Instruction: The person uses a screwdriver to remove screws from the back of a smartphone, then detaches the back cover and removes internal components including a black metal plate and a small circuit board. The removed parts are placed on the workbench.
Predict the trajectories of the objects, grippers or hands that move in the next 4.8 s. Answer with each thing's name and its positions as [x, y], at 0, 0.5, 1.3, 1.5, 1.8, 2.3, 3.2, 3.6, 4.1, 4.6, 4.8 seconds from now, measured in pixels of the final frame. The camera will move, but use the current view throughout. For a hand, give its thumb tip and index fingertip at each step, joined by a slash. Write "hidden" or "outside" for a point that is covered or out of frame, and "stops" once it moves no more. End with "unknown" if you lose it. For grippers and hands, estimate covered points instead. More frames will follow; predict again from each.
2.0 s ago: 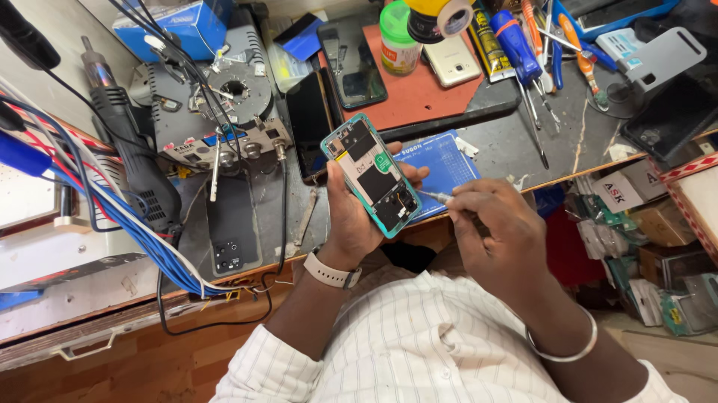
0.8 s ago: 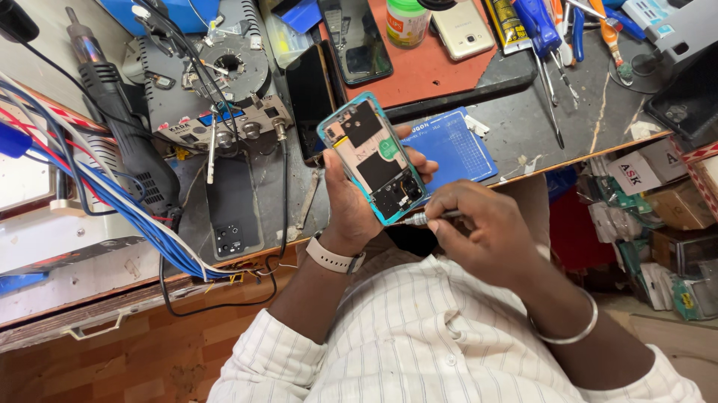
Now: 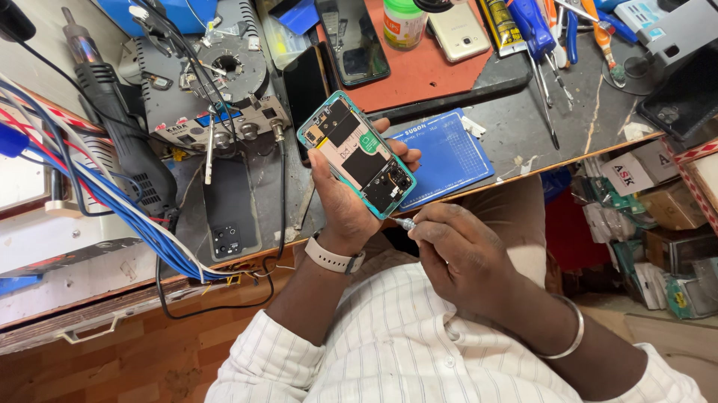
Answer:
teal smartphone with exposed internals: [357, 154] [341, 159] [341, 149] [330, 156] [334, 159] [337, 168] [337, 182] [310, 176] [281, 167] [324, 169] [327, 173]
silver and black precision screwdriver: [415, 228] [409, 233] [413, 215] [401, 225] [405, 230] [424, 241] [430, 257] [402, 252] [364, 241] [410, 243] [405, 250]
left hand: [304, 155]/[383, 124] [292, 170]/[365, 127] [288, 154]/[363, 114] [280, 162]/[356, 120] [281, 166]/[357, 121] [268, 167]/[356, 129] [266, 188]/[358, 141] [237, 185]/[333, 134] [216, 188]/[308, 126] [268, 188]/[347, 128] [271, 192]/[346, 130]
right hand: [418, 237]/[415, 233] [395, 243]/[410, 207] [418, 227]/[418, 213] [408, 236]/[409, 223] [406, 240]/[406, 227] [424, 251]/[429, 233] [429, 265]/[431, 244] [402, 262]/[405, 240] [352, 256]/[354, 217] [392, 256]/[406, 215] [407, 270]/[406, 235]

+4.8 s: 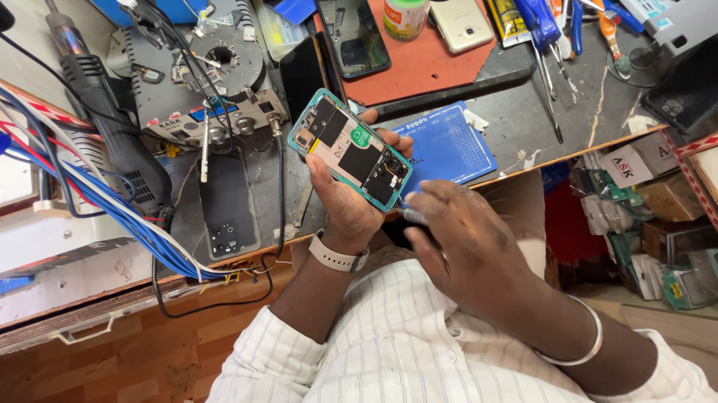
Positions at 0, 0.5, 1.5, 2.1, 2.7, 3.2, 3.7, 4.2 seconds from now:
teal smartphone with exposed internals: [350, 150] [358, 164] [376, 162] [369, 162] [354, 164] [359, 165] [366, 160] [362, 155]
silver and black precision screwdriver: [417, 218] [482, 185] [470, 233] [453, 241] [450, 251] [464, 248] [468, 244] [475, 229]
left hand: [301, 161]/[369, 114] [298, 170]/[386, 128] [312, 156]/[406, 127] [304, 160]/[398, 127] [283, 156]/[381, 123] [286, 162]/[385, 124] [297, 157]/[394, 120] [291, 161]/[390, 115]
right hand: [417, 237]/[420, 204] [490, 197]/[489, 188] [475, 242]/[479, 231] [456, 249]/[461, 237] [451, 258]/[457, 247] [464, 259]/[474, 244] [467, 255]/[475, 241] [475, 237]/[483, 227]

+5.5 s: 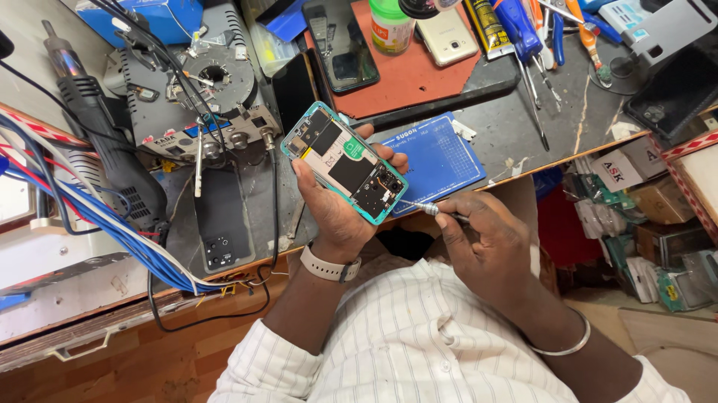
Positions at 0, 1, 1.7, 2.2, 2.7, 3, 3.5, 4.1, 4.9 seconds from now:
teal smartphone with exposed internals: [343, 163] [339, 162] [344, 156] [334, 169] [332, 180] [338, 186] [314, 182] [309, 175] [312, 174]
silver and black precision screwdriver: [445, 214] [441, 207] [418, 181] [394, 189] [415, 200] [446, 206] [391, 208] [377, 197] [408, 187]
left hand: [287, 167]/[368, 130] [280, 160]/[363, 129] [298, 163]/[372, 127] [295, 180]/[362, 136] [285, 189]/[358, 144] [279, 192]/[365, 153] [255, 188]/[342, 148] [252, 179]/[339, 140] [258, 176]/[340, 141]
right hand: [441, 213]/[444, 206] [439, 210]/[444, 204] [415, 183]/[420, 176] [404, 203]/[395, 178] [418, 212]/[411, 206] [443, 212]/[442, 205] [388, 216]/[387, 206] [381, 204]/[375, 197] [414, 194]/[407, 189]

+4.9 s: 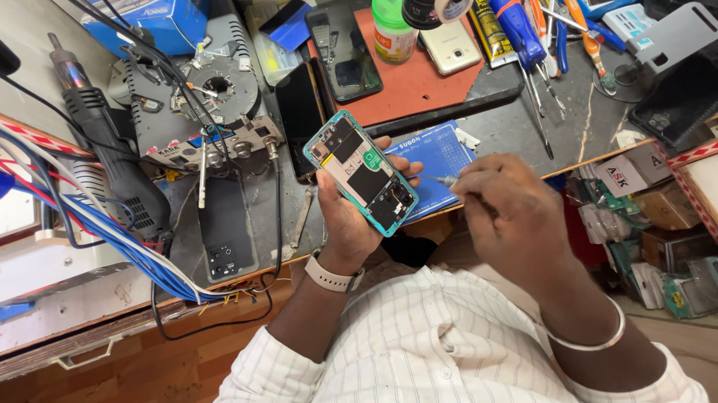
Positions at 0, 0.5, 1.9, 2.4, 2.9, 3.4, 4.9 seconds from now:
teal smartphone with exposed internals: [360, 172] [393, 176] [395, 148] [399, 145] [391, 137] [367, 137] [350, 134]
silver and black precision screwdriver: [460, 185] [494, 209] [474, 204] [520, 170] [536, 115] [467, 93] [439, 92]
left hand: [313, 174]/[385, 140] [340, 167]/[419, 144] [348, 142]/[415, 118] [351, 141]/[419, 115] [334, 130]/[416, 107] [301, 126]/[393, 106] [291, 122]/[378, 107]
right hand: [465, 191]/[460, 186] [484, 217]/[488, 211] [469, 231]/[468, 203] [509, 187]/[509, 177] [526, 127]/[539, 125] [468, 108]/[472, 101] [439, 110]/[447, 97]

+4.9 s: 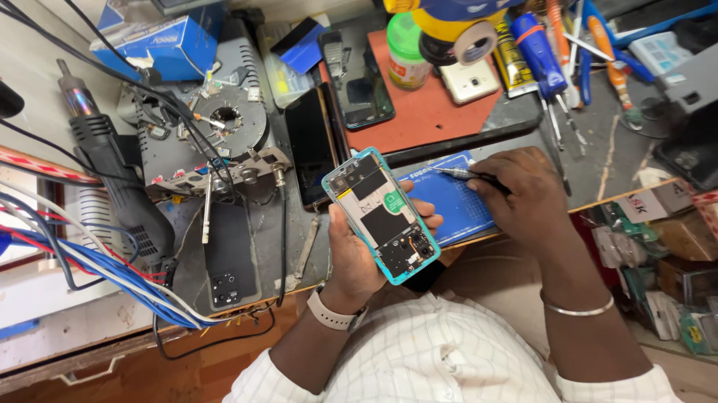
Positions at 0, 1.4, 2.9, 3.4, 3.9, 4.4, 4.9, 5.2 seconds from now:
teal smartphone with exposed internals: [381, 215] [379, 197] [398, 243] [403, 209] [424, 240] [425, 237] [383, 207] [377, 217]
silver and black precision screwdriver: [473, 177] [473, 140] stops
left hand: [324, 208]/[409, 183] [372, 187]/[390, 168] [435, 250]/[437, 230] [420, 224]/[423, 215] [427, 253]/[438, 215] [429, 248]/[438, 212] [387, 202]/[400, 197] [373, 197]/[383, 187]
right hand: [470, 182]/[478, 169] [454, 184]/[470, 175] [431, 240]/[449, 232] [429, 227]/[439, 216] [441, 254]/[468, 235] [435, 252]/[468, 236] [407, 235]/[414, 222] [415, 237]/[412, 229]

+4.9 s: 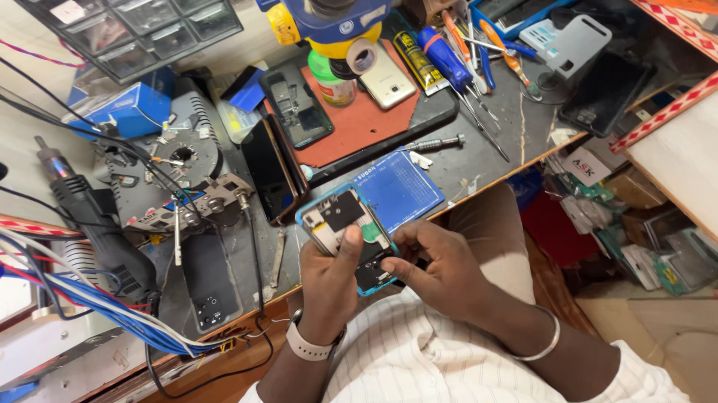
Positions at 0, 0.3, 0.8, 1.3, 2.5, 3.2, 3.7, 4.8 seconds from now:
teal smartphone with exposed internals: [351, 238] [348, 251] [333, 262] [354, 264] [381, 271] [393, 267] [388, 261] [356, 202]
small white pry piece: [421, 160] [421, 160] [421, 160] [413, 165] hidden [398, 258] hidden [421, 157]
left hand: [353, 232]/[368, 223] [338, 229]/[349, 216] [311, 241]/[339, 224] [343, 246]/[366, 229] [397, 283]/[400, 251] [398, 281]/[403, 255] [389, 277]/[391, 253] [360, 218]/[341, 213]
right hand: [386, 265]/[393, 247] [396, 265]/[394, 255] [427, 163]/[436, 158] [433, 163]/[443, 160] [414, 261]/[399, 248] [424, 259]/[413, 252] [410, 225]/[399, 226] [377, 193]/[368, 180]

